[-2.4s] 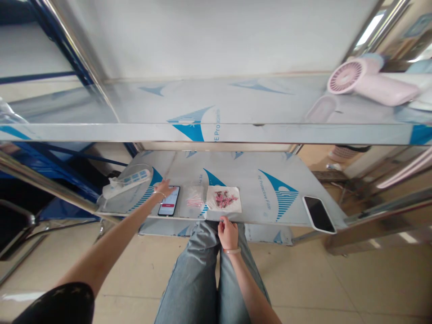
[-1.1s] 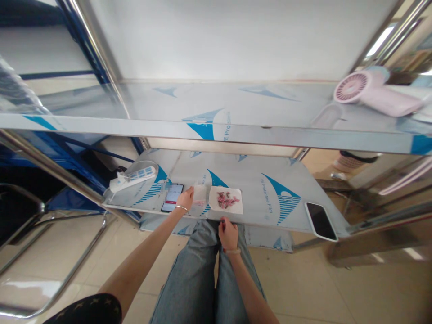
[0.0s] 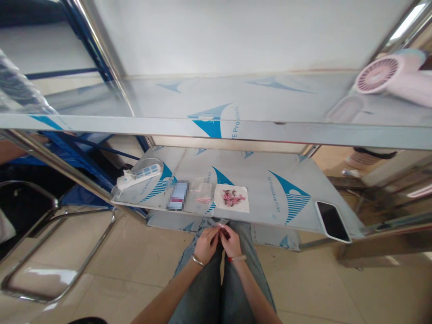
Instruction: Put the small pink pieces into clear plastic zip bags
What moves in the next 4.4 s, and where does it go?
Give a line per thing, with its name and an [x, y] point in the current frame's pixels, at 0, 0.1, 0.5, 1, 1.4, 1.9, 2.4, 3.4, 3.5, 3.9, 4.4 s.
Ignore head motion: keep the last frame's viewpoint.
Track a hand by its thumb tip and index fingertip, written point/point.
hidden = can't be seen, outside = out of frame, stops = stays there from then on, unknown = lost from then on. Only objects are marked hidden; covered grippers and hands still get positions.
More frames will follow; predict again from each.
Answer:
clear plastic zip bag: [221, 224] [222, 224] [222, 226] [223, 225] [221, 225] [224, 227] [224, 228] [223, 227] [224, 227] [227, 216] [230, 217]
left hand: [215, 235]/[222, 228] [214, 235]/[221, 227] [215, 235]/[220, 232] [219, 234]/[223, 230] [218, 233]/[221, 238] [229, 235]/[226, 240] [226, 234]/[225, 239] [226, 235]/[223, 239] [226, 234]/[224, 239] [235, 225]/[230, 233] [235, 216]/[230, 231]
right hand: [221, 232]/[218, 226] [222, 230]/[221, 225] [224, 230]/[225, 229] [221, 230]/[220, 233] [220, 230]/[222, 236] [225, 227]/[227, 238] [226, 226]/[225, 237] [222, 231]/[223, 239] [223, 230]/[225, 238] [228, 220]/[230, 227] [229, 224]/[228, 224]

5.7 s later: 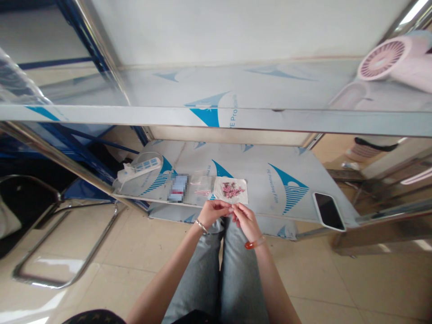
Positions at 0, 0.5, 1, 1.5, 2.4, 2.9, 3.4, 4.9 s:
clear plastic zip bag: [229, 210] [229, 210] [230, 208] [228, 209] [227, 213] [227, 213] [220, 212] [220, 204]
left hand: [233, 210]/[232, 208] [230, 206]/[229, 207] [234, 206]/[227, 215] [228, 206]/[226, 215] [224, 211]/[222, 216] [197, 202]/[189, 195] [209, 223]/[208, 194] [222, 208]/[218, 198]
right hand: [232, 206]/[232, 214] [231, 206]/[233, 216] [227, 209]/[229, 217] [229, 210]/[234, 218] [224, 212]/[223, 210] [228, 215]/[227, 206] [220, 216]/[223, 206] [244, 192]/[243, 191]

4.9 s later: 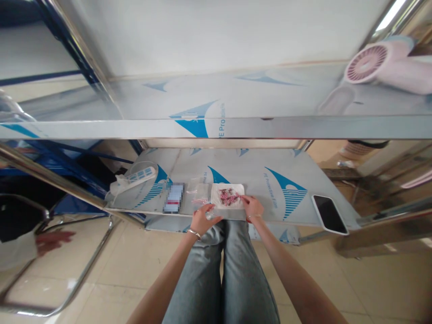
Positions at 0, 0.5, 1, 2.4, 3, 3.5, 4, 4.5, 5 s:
clear plastic zip bag: [217, 213] [217, 205] [218, 200] stops
small pink piece: [238, 196] [241, 188] [224, 191] hidden hidden hidden hidden hidden hidden
left hand: [220, 218]/[215, 207] [223, 210]/[218, 201] [226, 205]/[223, 196] [219, 205]/[216, 195] [220, 205]/[217, 195] [220, 204]/[218, 195] stops
right hand: [242, 198]/[241, 197] [242, 187]/[243, 187] [227, 191]/[224, 191] [229, 184]/[229, 185] [235, 190]/[233, 188] [239, 196]/[239, 197] [244, 188]/[244, 190] [219, 193]/[221, 194] [240, 199]/[239, 197]

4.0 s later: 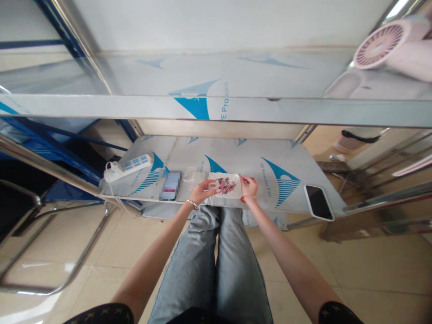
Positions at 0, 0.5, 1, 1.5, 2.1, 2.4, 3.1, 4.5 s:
right hand: [241, 177]/[240, 179] [217, 181]/[218, 182] [236, 188]/[235, 185] [234, 186]/[234, 186] [234, 174]/[234, 175] [221, 176]/[221, 177] [231, 193]/[231, 193] [225, 193]/[225, 192]

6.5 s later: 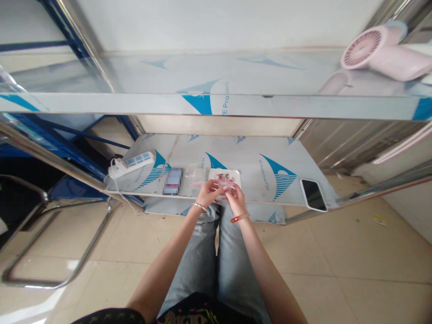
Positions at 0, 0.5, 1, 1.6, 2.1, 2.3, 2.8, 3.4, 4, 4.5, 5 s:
left hand: [226, 188]/[221, 184] [219, 182]/[216, 184] [217, 180]/[214, 183] [221, 184]/[218, 187] [219, 182]/[215, 184] [219, 181]/[216, 184] [221, 184]/[219, 186] [226, 187]/[224, 188] [226, 188]/[227, 189] [226, 185]/[226, 188] [229, 182]/[230, 186]
right hand: [224, 188]/[226, 183] [227, 189]/[228, 187] [231, 186]/[231, 185] [232, 185]/[232, 185] [233, 185]/[232, 184] [234, 184]/[232, 184] [230, 186]/[228, 186] [229, 188]/[227, 187] [228, 187]/[227, 187] [230, 186]/[229, 186] [233, 184]/[232, 186]

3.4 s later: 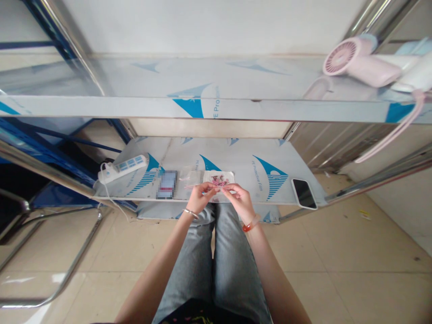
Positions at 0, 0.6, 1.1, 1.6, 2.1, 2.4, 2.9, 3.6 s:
clear plastic zip bag: [218, 190] [219, 190] [219, 190] [222, 190] [241, 199] [243, 191] [243, 188] [243, 172]
left hand: [220, 189]/[219, 190] [221, 190]/[221, 191] [220, 187]/[221, 190] [223, 184]/[225, 188] [237, 196]/[238, 191] [237, 204]/[240, 192] [238, 211]/[241, 198] [239, 214]/[242, 200]
right hand: [223, 189]/[221, 189] [223, 189]/[222, 189] [224, 188]/[223, 187] [227, 185]/[226, 188] [248, 191]/[245, 195] [248, 187]/[253, 180] [242, 207]/[242, 196] [238, 180]/[241, 173]

